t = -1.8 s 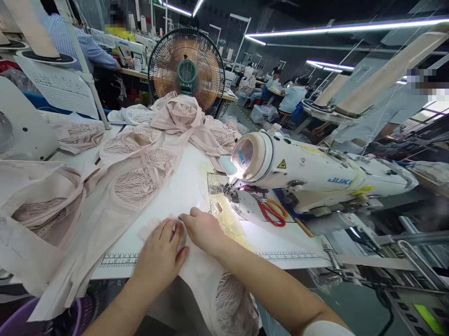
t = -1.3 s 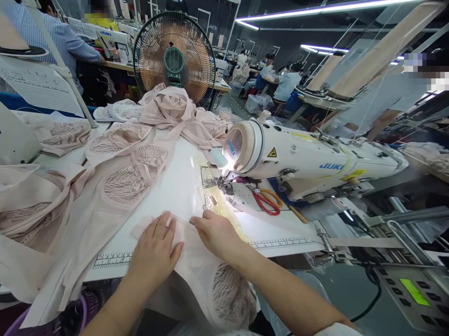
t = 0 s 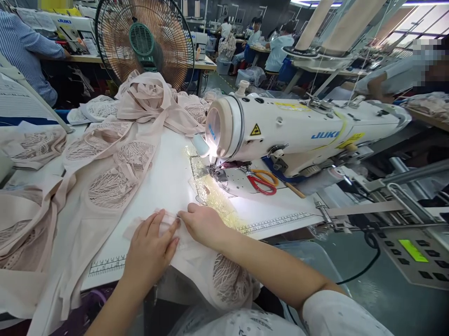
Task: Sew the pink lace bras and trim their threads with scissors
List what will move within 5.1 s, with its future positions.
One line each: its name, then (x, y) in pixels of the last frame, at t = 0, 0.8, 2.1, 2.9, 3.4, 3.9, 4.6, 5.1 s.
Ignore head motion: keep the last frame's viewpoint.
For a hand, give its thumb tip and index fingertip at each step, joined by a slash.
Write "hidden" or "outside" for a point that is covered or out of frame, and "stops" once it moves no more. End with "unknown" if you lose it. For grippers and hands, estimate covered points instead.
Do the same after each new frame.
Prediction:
pink lace bra: (213, 269) (216, 271) (218, 268) (226, 272) (226, 273) (228, 270) (228, 269) (210, 272)
small dark thread snips: (180, 216) (192, 221) hidden hidden hidden hidden hidden (212, 241)
left hand: (173, 236)/(178, 220) (187, 245)/(187, 224) (189, 249)/(193, 228) (213, 253)/(214, 234) (211, 252)/(213, 235) (209, 251)/(214, 234) (211, 250)/(215, 234) (191, 247)/(192, 228)
right hand: (186, 221)/(183, 220) (199, 226)/(196, 225) (219, 233)/(215, 235) (222, 234)/(217, 232) (217, 234)/(215, 234) (238, 239)/(235, 242) (235, 240)/(233, 244) (220, 244)/(209, 238)

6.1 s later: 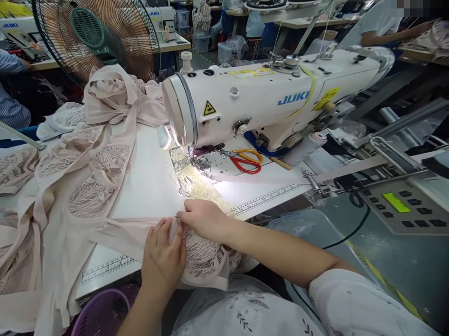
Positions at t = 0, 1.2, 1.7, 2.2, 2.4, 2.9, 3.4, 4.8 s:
pink lace bra: (199, 256) (200, 247) (210, 236) (222, 248) (217, 246) (215, 247) (216, 246) (219, 241)
small dark thread snips: (178, 217) hidden hidden hidden (199, 207) hidden hidden hidden
right hand: (181, 214)/(187, 219) (210, 214)/(207, 216) (203, 215)/(205, 218) (205, 216)/(203, 218) (204, 211)/(198, 209) (203, 217)/(200, 216) (214, 216)/(212, 217) (223, 211)/(216, 212)

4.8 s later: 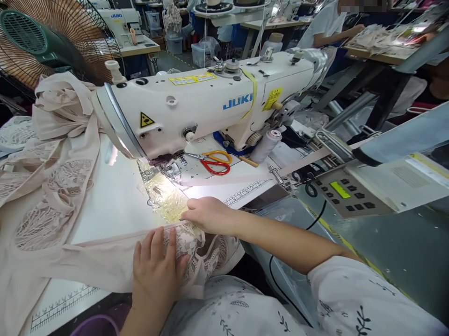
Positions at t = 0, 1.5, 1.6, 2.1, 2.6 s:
pink lace bra: (189, 252) (200, 252) stops
left hand: (183, 249)/(175, 230) (195, 244)/(191, 224) stops
right hand: (192, 220)/(187, 221) (204, 216)/(206, 221) (207, 214)/(208, 219) (201, 217)/(200, 218) (213, 212)/(212, 215)

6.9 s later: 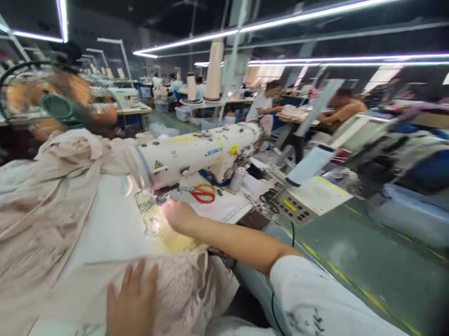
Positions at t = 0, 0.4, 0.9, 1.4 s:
pink lace bra: (175, 289) (177, 309) (175, 300) (175, 297)
right hand: (170, 224)/(167, 225) (166, 263)/(166, 263) (165, 255)/(166, 256) (162, 254)/(167, 253)

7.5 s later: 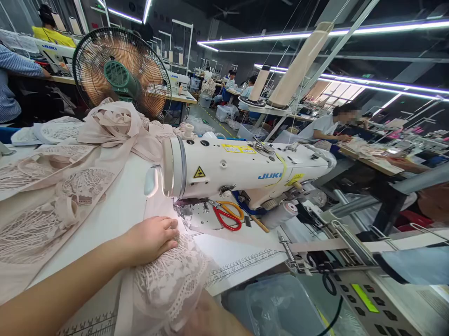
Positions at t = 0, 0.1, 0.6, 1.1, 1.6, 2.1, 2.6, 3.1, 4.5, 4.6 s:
pink lace bra: (165, 275) (164, 274) (162, 269) (159, 264) (158, 255) (156, 250) (151, 248) (131, 264) (138, 260) (137, 264)
left hand: (176, 242)/(178, 239) (175, 239)/(177, 237) (172, 235)/(176, 234) (169, 233)/(175, 223) (167, 225)/(173, 215) (166, 219)/(172, 212) (165, 213)/(159, 219) (133, 230)/(148, 221) (167, 239)/(178, 235) (167, 240)/(179, 229)
right hand: (169, 292)/(159, 286) (176, 297)/(159, 298) (165, 293)/(156, 291) (147, 275)/(147, 242) (146, 265)/(150, 231) (144, 259)/(145, 234) (140, 250)/(140, 233) (165, 298)/(152, 305) (258, 225)/(253, 219) (262, 228)/(256, 221)

